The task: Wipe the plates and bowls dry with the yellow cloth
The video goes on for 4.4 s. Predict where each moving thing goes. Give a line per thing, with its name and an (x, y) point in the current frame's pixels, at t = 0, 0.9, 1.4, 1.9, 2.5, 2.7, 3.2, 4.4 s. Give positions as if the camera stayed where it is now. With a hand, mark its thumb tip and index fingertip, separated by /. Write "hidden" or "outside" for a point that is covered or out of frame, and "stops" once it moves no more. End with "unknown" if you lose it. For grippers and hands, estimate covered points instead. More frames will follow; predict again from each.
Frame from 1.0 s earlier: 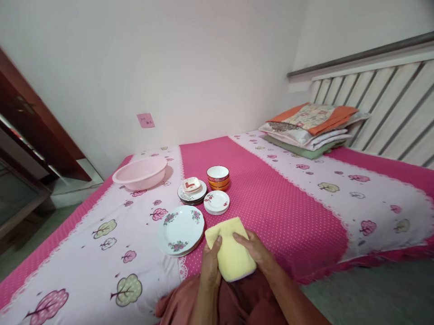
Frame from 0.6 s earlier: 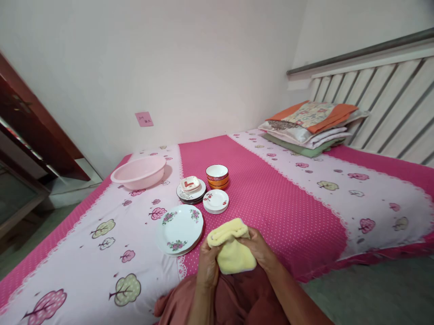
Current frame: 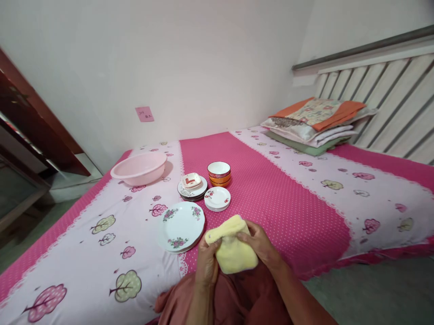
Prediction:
yellow cloth: (232, 245) (232, 236) (227, 236) (234, 233) (242, 230) (240, 230) (239, 230) (172, 228)
left hand: (222, 238)/(219, 230) (219, 233)/(221, 232) (205, 309)/(196, 281) (196, 312)/(186, 283) (194, 309)/(187, 286) (180, 282)/(180, 281) (170, 238)/(161, 257) (160, 242)/(159, 232)

